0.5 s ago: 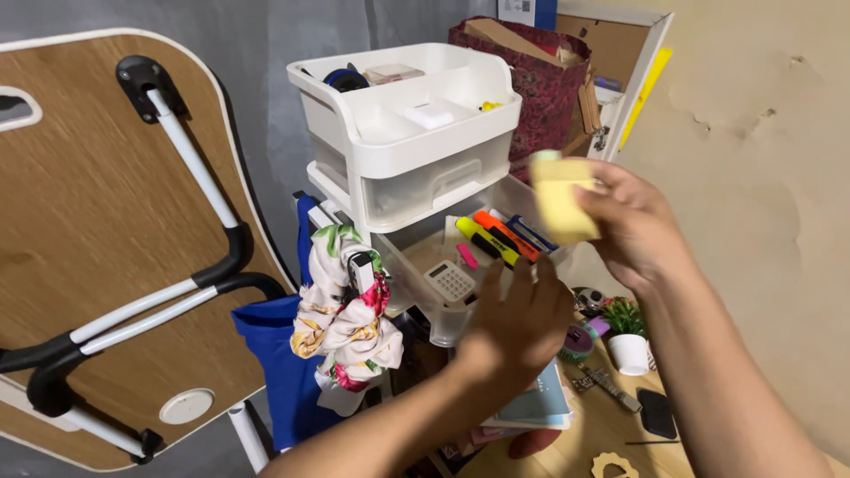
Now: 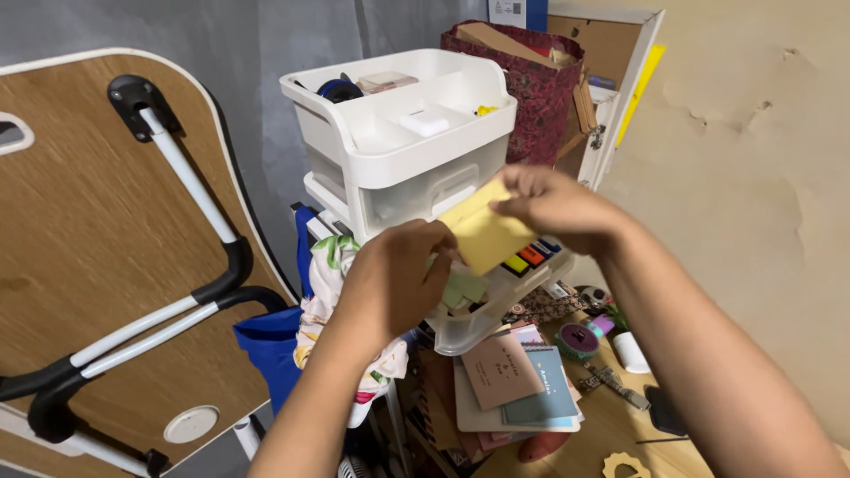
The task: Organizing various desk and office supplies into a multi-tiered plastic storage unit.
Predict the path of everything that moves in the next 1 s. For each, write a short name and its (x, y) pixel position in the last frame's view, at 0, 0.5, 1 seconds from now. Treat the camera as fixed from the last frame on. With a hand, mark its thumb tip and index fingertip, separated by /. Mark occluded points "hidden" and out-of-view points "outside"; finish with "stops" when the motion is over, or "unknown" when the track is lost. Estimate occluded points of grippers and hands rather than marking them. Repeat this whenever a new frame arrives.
yellow sticky note pad: (486, 227) (485, 236) (460, 229)
left hand: (450, 256)/(451, 252) (480, 284)/(468, 283) (489, 273)/(473, 279)
right hand: (487, 209)/(483, 209) (490, 219)/(486, 207) (453, 242)/(454, 250)

